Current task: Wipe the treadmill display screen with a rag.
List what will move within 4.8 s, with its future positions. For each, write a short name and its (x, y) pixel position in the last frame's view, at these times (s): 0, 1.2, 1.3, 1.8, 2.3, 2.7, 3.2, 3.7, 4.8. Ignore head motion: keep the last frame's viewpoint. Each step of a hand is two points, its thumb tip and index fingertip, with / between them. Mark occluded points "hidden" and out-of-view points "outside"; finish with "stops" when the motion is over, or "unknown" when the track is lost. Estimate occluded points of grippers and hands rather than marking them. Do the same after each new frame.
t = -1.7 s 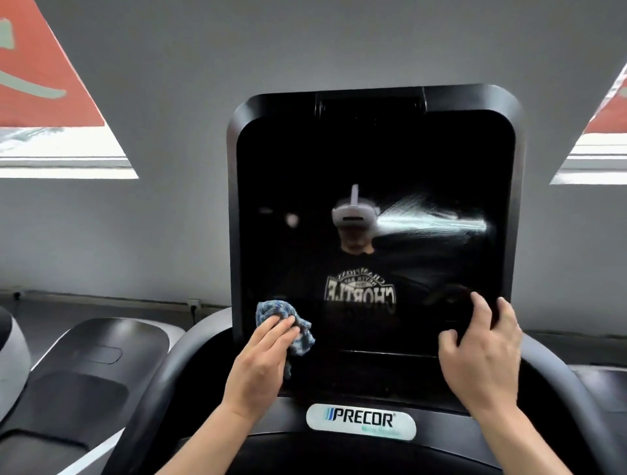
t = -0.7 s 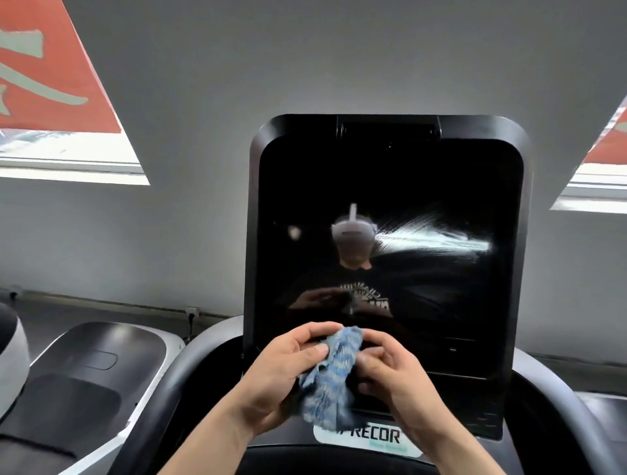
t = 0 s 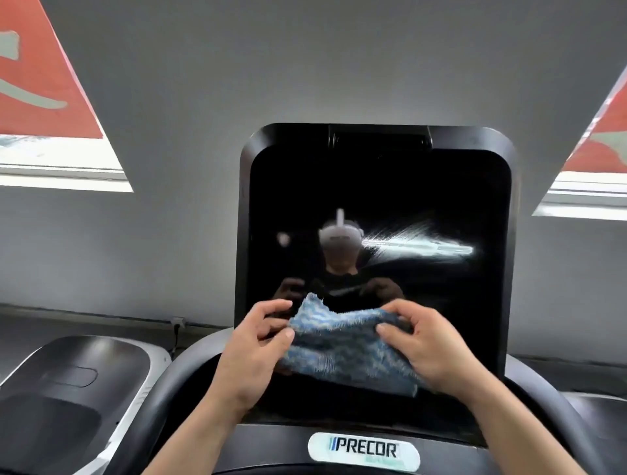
blue patterned rag: (348, 348) (376, 243) (355, 262) (397, 214) (368, 277) (338, 255) (298, 289) (469, 356) (463, 268)
left hand: (294, 331)/(293, 306) (265, 281)/(267, 272) (268, 280)/(268, 271) (267, 277)/(268, 271) (287, 281)/(298, 253) (277, 264)/(286, 238) (278, 265)/(281, 238) (284, 268)/(284, 238) (285, 274)/(284, 243)
right hand: (378, 327)/(378, 326) (336, 275)/(348, 236) (318, 301)/(325, 261) (365, 231)/(376, 200) (341, 300)/(342, 273) (302, 292)/(306, 257) (265, 337)/(260, 309) (441, 377)/(468, 344) (436, 282)/(455, 249)

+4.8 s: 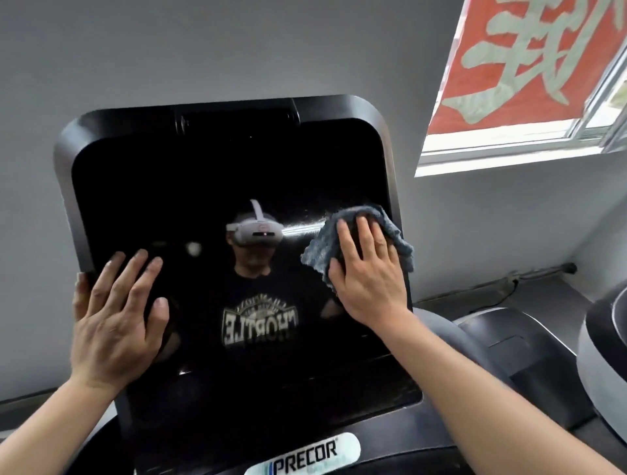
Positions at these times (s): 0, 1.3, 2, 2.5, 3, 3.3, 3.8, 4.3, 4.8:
blue patterned rag: (358, 240) (350, 142) (262, 111) (245, 101) (244, 114) (142, 128) (151, 122) (96, 186) (89, 235)
left hand: (159, 300)/(150, 262) (153, 290)/(151, 256) (256, 133)/(252, 96) (197, 85)/(200, 89) (257, 107)/(244, 87) (119, 121)/(100, 96) (138, 104)/(137, 97) (101, 213)/(48, 191) (98, 243)/(66, 240)
right hand: (336, 260)/(346, 222) (388, 104)/(373, 104) (268, 86)/(244, 72) (259, 138)/(267, 85) (283, 98)/(278, 86) (280, 96)/(288, 93) (278, 98)/(285, 85) (270, 104)/(281, 88) (260, 109)/(272, 92)

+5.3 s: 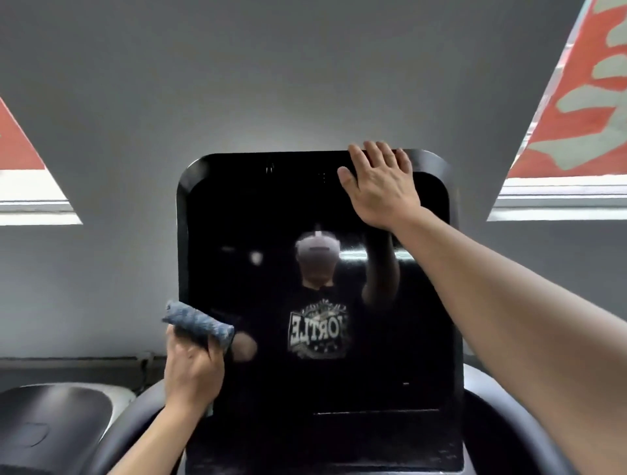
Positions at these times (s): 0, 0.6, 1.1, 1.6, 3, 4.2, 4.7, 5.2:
blue patterned rag: (199, 325) (210, 360) (232, 373) (221, 396) (225, 430) (448, 451) (442, 382) (454, 224)
left hand: (214, 331)/(186, 326) (229, 370)/(182, 345) (248, 397)/(212, 380) (246, 412)/(210, 377) (205, 455)/(207, 458) (421, 455)/(469, 418) (393, 407)/(416, 386) (349, 419)/(370, 381)
right hand: (342, 169)/(356, 146) (332, 183)/(354, 148) (328, 188)/(353, 148) (337, 196)/(356, 148) (273, 474)/(264, 464) (440, 451)/(449, 439) (452, 379)/(461, 368) (433, 235)/(463, 215)

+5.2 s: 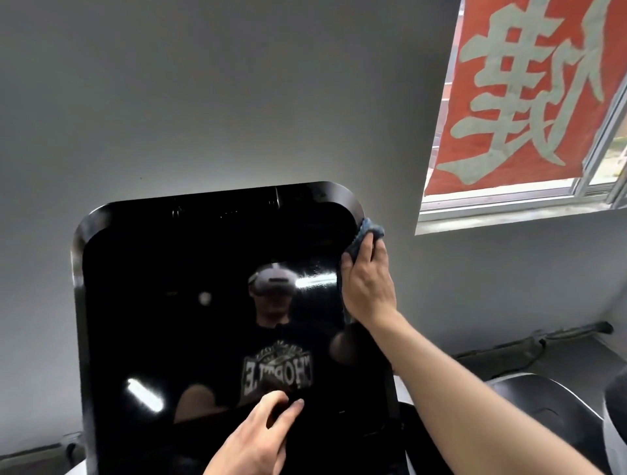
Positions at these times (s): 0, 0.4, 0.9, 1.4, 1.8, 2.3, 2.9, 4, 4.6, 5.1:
blue patterned rag: (363, 243) (362, 261) (343, 191) (351, 201) (292, 198) (307, 239) (239, 305) (321, 273) (219, 377) (303, 426)
left hand: (282, 460)/(302, 413) (284, 398)/(287, 356) (284, 362)/(289, 326) (284, 361)/(289, 328) (274, 344)/(280, 309) (243, 312)/(250, 284) (180, 322)/(191, 293) (185, 335)/(198, 307) (157, 347)/(174, 323) (167, 349)/(181, 328)
right hand: (346, 255)/(371, 234) (347, 278)/(371, 254) (330, 209)/(344, 184) (332, 218)/(347, 192) (239, 198)/(245, 183) (283, 266)/(301, 234) (197, 349)/(189, 309) (311, 292)/(328, 264) (166, 422)/(160, 378) (322, 457)/(305, 434)

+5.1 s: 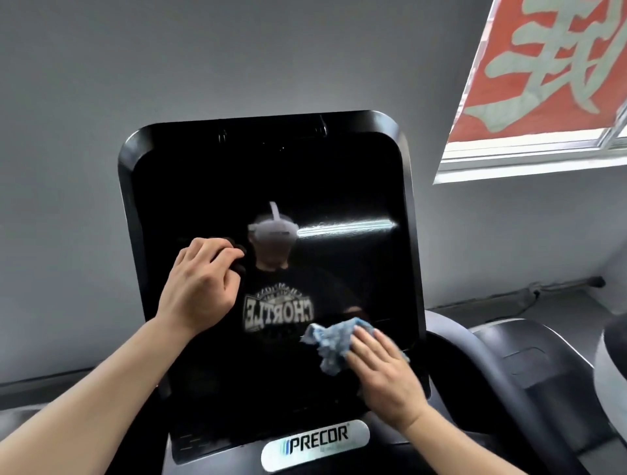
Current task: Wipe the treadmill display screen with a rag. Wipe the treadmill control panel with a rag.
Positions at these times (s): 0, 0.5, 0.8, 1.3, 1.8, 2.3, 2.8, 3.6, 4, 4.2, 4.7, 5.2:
blue patterned rag: (343, 343) (345, 305) (313, 308) (291, 328) (299, 358) (324, 471) (353, 450) (298, 439) (423, 413) (393, 415) (242, 456) (226, 474)
left hand: (225, 270)/(234, 252) (323, 313)/(318, 281) (306, 300)/(310, 287) (285, 315)/(286, 264) (274, 364)/(286, 337) (308, 437)/(298, 437) (329, 425)/(335, 406) (212, 468)/(230, 466) (217, 459)/(234, 458) (231, 464)/(246, 465) outside outside
right hand: (361, 367)/(345, 350) (342, 295)/(349, 273) (332, 273)/(336, 262) (342, 311)/(337, 289) (327, 353)/(331, 318) (349, 472)/(347, 461) (364, 432)/(370, 424) (290, 460)/(290, 428) (425, 427)/(423, 417) (386, 441)/(382, 431) outside outside

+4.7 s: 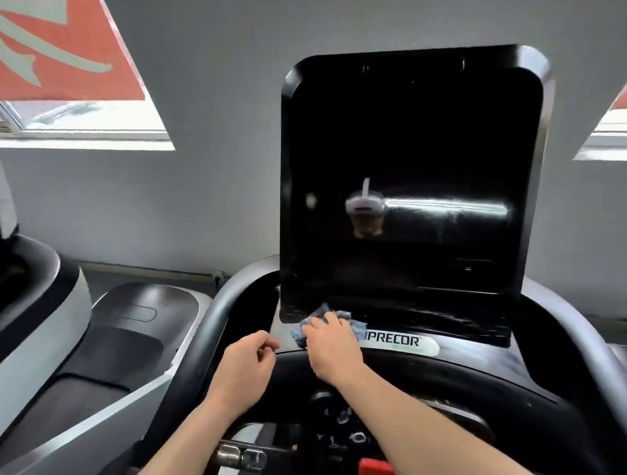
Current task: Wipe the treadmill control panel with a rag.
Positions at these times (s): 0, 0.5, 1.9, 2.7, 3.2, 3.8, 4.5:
blue patterned rag: (328, 328) (316, 333) (431, 403) outside (358, 470) (369, 426) (445, 442)
left hand: (267, 353)/(279, 356) (241, 358)/(248, 363) (415, 392)/(419, 370) outside/(391, 467) (315, 445)/(324, 422) (367, 435)/(372, 392) outside/(481, 443)
right hand: (319, 350)/(309, 338) (312, 349)/(298, 345) (447, 381)/(430, 373) outside (404, 449)/(418, 471) (506, 467)/(504, 446) outside

